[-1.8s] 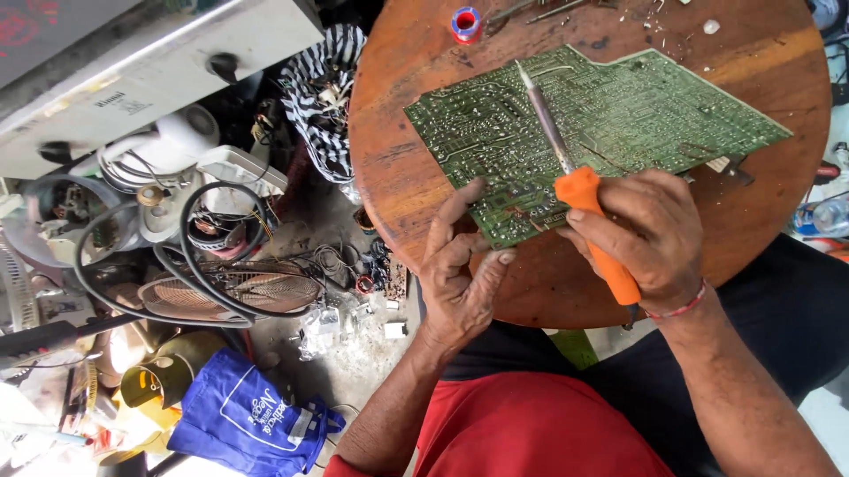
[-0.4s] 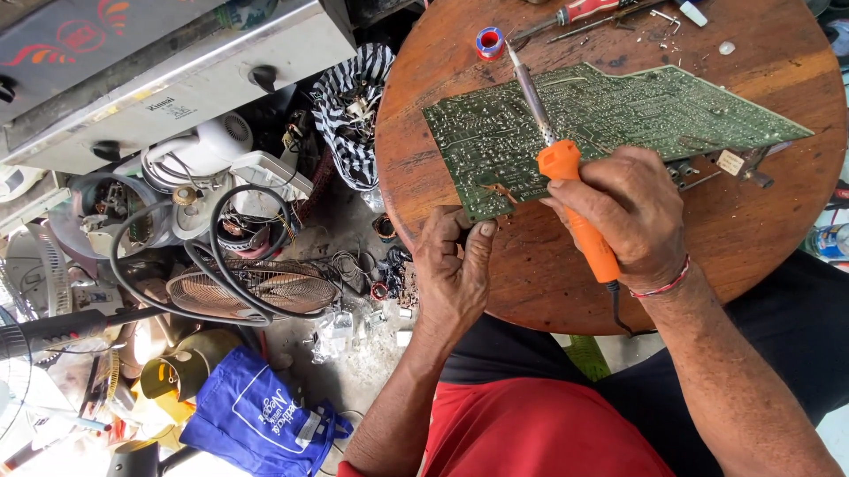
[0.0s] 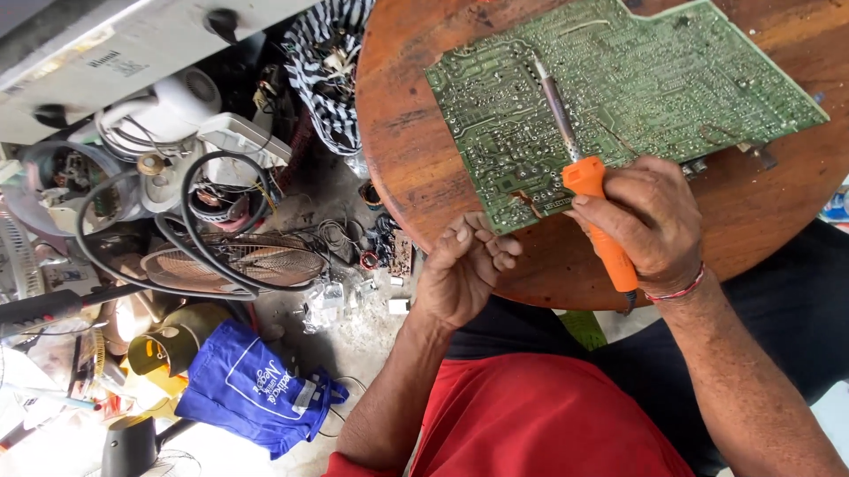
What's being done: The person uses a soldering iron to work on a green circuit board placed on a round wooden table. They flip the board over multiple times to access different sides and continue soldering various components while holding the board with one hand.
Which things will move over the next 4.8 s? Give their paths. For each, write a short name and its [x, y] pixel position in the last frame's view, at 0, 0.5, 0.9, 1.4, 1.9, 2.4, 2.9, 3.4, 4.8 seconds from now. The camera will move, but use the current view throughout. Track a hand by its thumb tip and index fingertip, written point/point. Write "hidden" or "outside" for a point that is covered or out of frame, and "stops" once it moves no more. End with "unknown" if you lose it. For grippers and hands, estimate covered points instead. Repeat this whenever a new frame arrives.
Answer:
green and brown circuit board: [613, 103] [619, 121] [611, 120] stops
orange-handled soldering iron: [585, 179] [610, 193] [655, 353] [628, 356] [619, 350] [621, 345] [624, 344] [631, 353] [625, 354]
left hand: [472, 233]/[486, 229] [512, 242]/[519, 242] [514, 249]/[518, 254] [517, 254]/[522, 255] [518, 255]/[525, 259] [517, 255]/[526, 259] [516, 255]/[526, 258] [521, 254]/[522, 260] [534, 258]/[533, 263]
right hand: [574, 198]/[579, 201] [594, 220]/[603, 217] [656, 394]/[678, 364] [634, 393]/[650, 367] [625, 387]/[638, 360] [627, 380]/[640, 354] [627, 380]/[640, 353] [634, 391]/[650, 362] [628, 389]/[645, 362]

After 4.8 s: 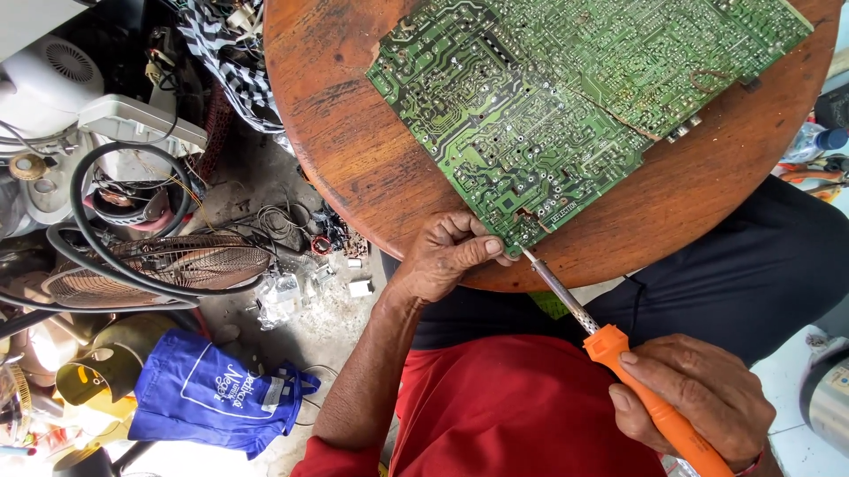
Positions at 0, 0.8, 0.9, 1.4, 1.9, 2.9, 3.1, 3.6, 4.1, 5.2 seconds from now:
green and brown circuit board: [570, 87] [569, 87] [569, 86] [568, 85] [569, 84] [567, 84] [566, 89] [587, 68] stops
orange-handled soldering iron: [606, 346] [615, 338] [616, 339] [617, 348] [597, 351] [598, 344] [606, 350] [648, 342] [730, 331] outside
left hand: [499, 245]/[498, 248] [498, 245]/[500, 244] [498, 245]/[498, 245] [497, 245]/[500, 242] [495, 245]/[501, 243] [503, 261]/[507, 244] [490, 266]/[496, 253] [456, 252]/[458, 238] [479, 229]/[477, 212] [768, 46]/[750, 21]
right hand: [612, 383]/[627, 353] [635, 373]/[641, 342] [636, 373]/[642, 343] [638, 384]/[651, 353] [598, 389]/[613, 361] [599, 386]/[615, 356] [609, 391]/[623, 362] [648, 390]/[671, 358] [688, 385]/[727, 357] [845, 303]/outside

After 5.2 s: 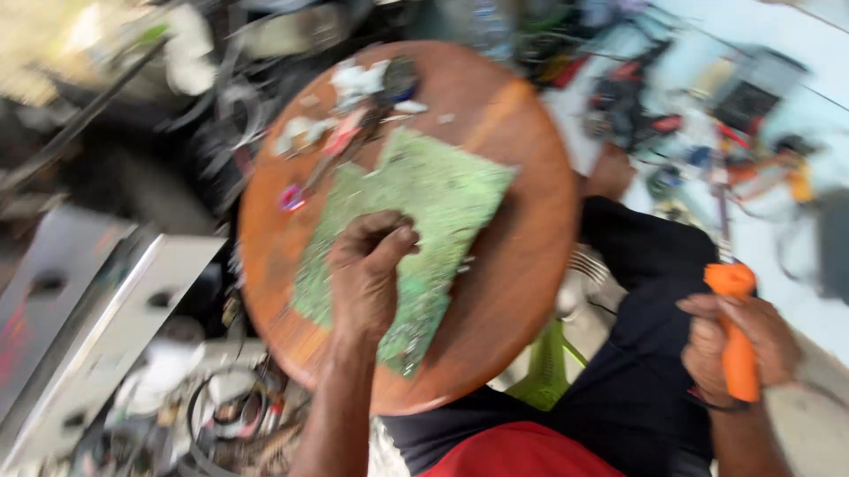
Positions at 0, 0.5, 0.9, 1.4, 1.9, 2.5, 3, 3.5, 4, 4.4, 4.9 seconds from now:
green and brown circuit board: [405, 238] [405, 238] [405, 238] [405, 238] [405, 238] [405, 238] [405, 238] [393, 247] [376, 254] [339, 200] [302, 248]
orange-handled soldering iron: [728, 280] [775, 285] [771, 352] [751, 338] [653, 250] [631, 282] [546, 364] [566, 388] [569, 392] [562, 389] [556, 384]
left hand: [415, 229]/[406, 219] [621, 80]/[632, 85] [599, 61]/[612, 63] [581, 4]/[542, 32] [391, 383]/[345, 342] [414, 383]/[381, 347] [382, 367]/[391, 339] [395, 358]/[410, 335] [363, 368]/[363, 327] [245, 288]/[247, 269] [149, 331]/[166, 321]
right hand: [710, 316]/[727, 300] [778, 327]/[785, 303] [673, 180]/[644, 164] [638, 186]/[640, 181] [657, 295]/[669, 263] [637, 333]/[653, 295] [544, 408]/[548, 385] [560, 432]/[564, 411] [564, 440]/[568, 416] [560, 437]/[563, 410] [563, 422]/[565, 407]

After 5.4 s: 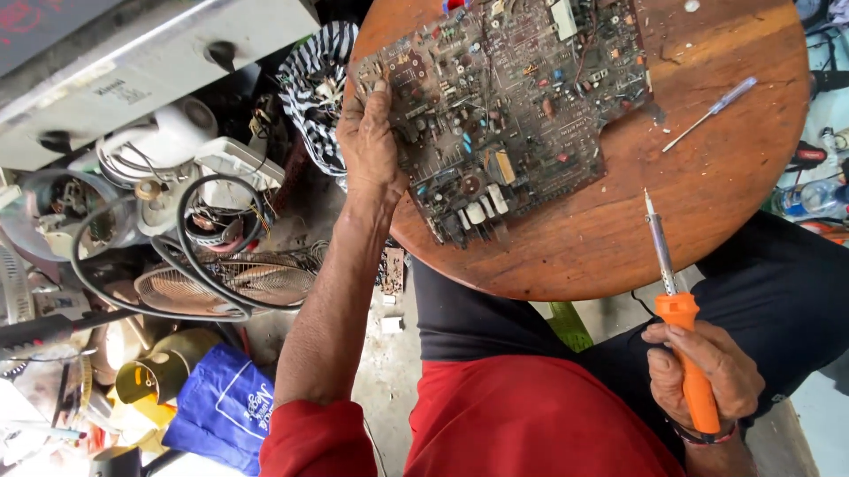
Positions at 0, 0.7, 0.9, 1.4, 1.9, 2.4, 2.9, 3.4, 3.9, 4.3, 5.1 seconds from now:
green and brown circuit board: [501, 113] [496, 127] [498, 122] [497, 127] [489, 132] [495, 131] [498, 128] [484, 128] [492, 125] [482, 124] [507, 121]
orange-handled soldering iron: [677, 309] [648, 293] [650, 293] [702, 201] [687, 176] [683, 175] [696, 165] [694, 167] [685, 169] [702, 167] [697, 173]
left hand: [381, 84]/[377, 69] [384, 103]/[393, 103] [386, 102]/[391, 104] [402, 98]/[403, 101] [385, 121]/[384, 152] [395, 114]/[393, 148] [399, 106]/[394, 134] [382, 127]/[380, 153] [397, 122]/[397, 133] [390, 119]/[375, 152] [399, 112]/[391, 112]
right hand: [666, 346]/[674, 330] [641, 326]/[648, 314] [642, 331]/[649, 316] [657, 243]/[688, 217] [653, 211]/[675, 187] [652, 208]/[670, 188] [673, 197]/[683, 179] [668, 199]/[680, 180] [660, 205]/[678, 184] [671, 203]/[690, 181] [662, 206]/[690, 184]

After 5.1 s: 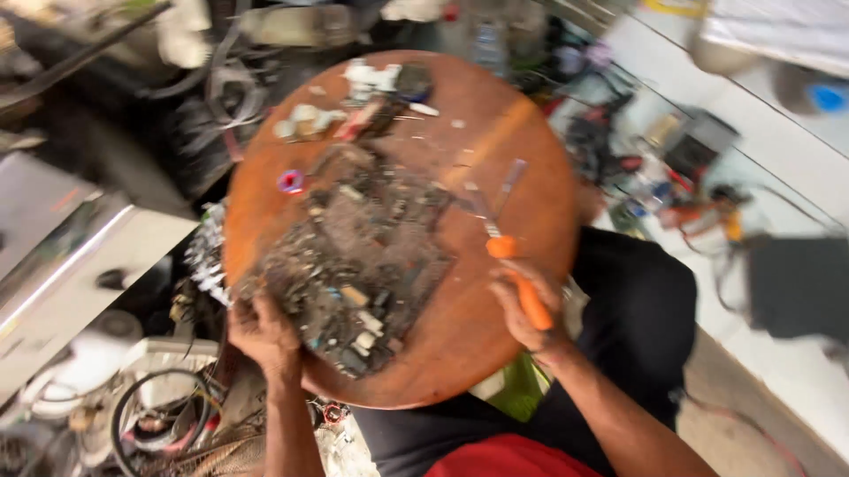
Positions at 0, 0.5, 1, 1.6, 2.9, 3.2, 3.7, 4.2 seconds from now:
green and brown circuit board: [350, 258] [336, 279] [349, 263] [364, 244] stops
orange-handled soldering iron: [500, 248] [448, 169] [450, 121] [477, 333] [457, 359] [460, 350] [478, 343] [477, 357]
left hand: [254, 290]/[250, 291] [259, 313]/[263, 336] [268, 305]/[271, 320] [268, 341]/[268, 330] [340, 309]/[332, 298] [345, 308]/[336, 304] [297, 323]/[316, 312] [373, 414]/[366, 414]
right hand: [491, 282]/[499, 258] [446, 205]/[438, 188] [446, 172]/[442, 153] [479, 386]/[478, 361] [458, 412]/[454, 377] [462, 402]/[458, 370] [476, 393]/[476, 363] [483, 410]/[479, 383]

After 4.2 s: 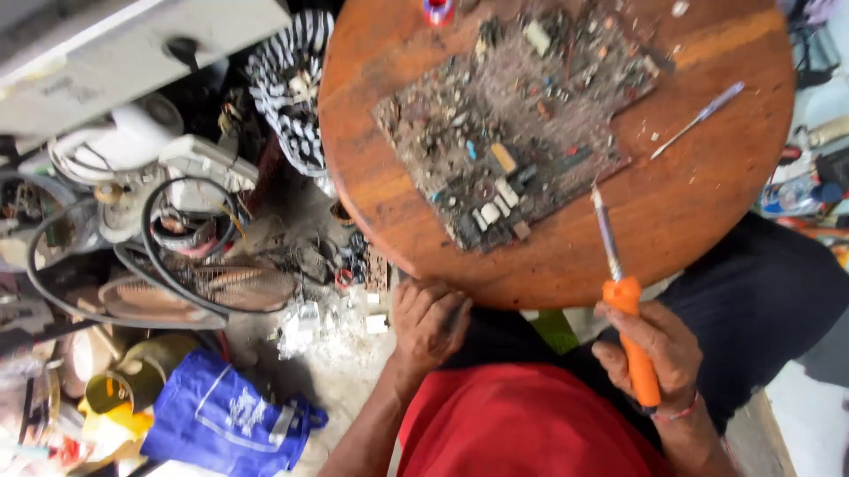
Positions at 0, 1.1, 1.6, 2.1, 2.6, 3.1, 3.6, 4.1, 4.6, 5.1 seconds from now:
green and brown circuit board: [515, 122] [515, 122] [515, 122] [515, 122] [515, 122] [521, 120] [541, 126] [527, 99] [533, 136] [603, 137]
orange-handled soldering iron: [621, 293] [631, 302] [648, 309] [672, 317] [656, 321] [651, 318] [695, 324] [684, 320] [679, 319] [801, 242]
left hand: [469, 304]/[463, 301] [527, 258]/[491, 190] [530, 180]/[524, 172] [558, 224]/[512, 150] [535, 211]/[510, 145] [530, 201]/[516, 141] [508, 196]/[478, 131] [454, 173]/[464, 138] [503, 191]/[502, 167] [590, 197]/[588, 185]
right hand: [603, 346]/[613, 319] [605, 351]/[622, 323] [625, 354]/[639, 328] [647, 362]/[663, 336] [629, 364]/[646, 338] [626, 363]/[641, 339] [668, 355]/[687, 341] [671, 347]/[669, 332] [608, 381]/[667, 365] [715, 301]/[772, 282]

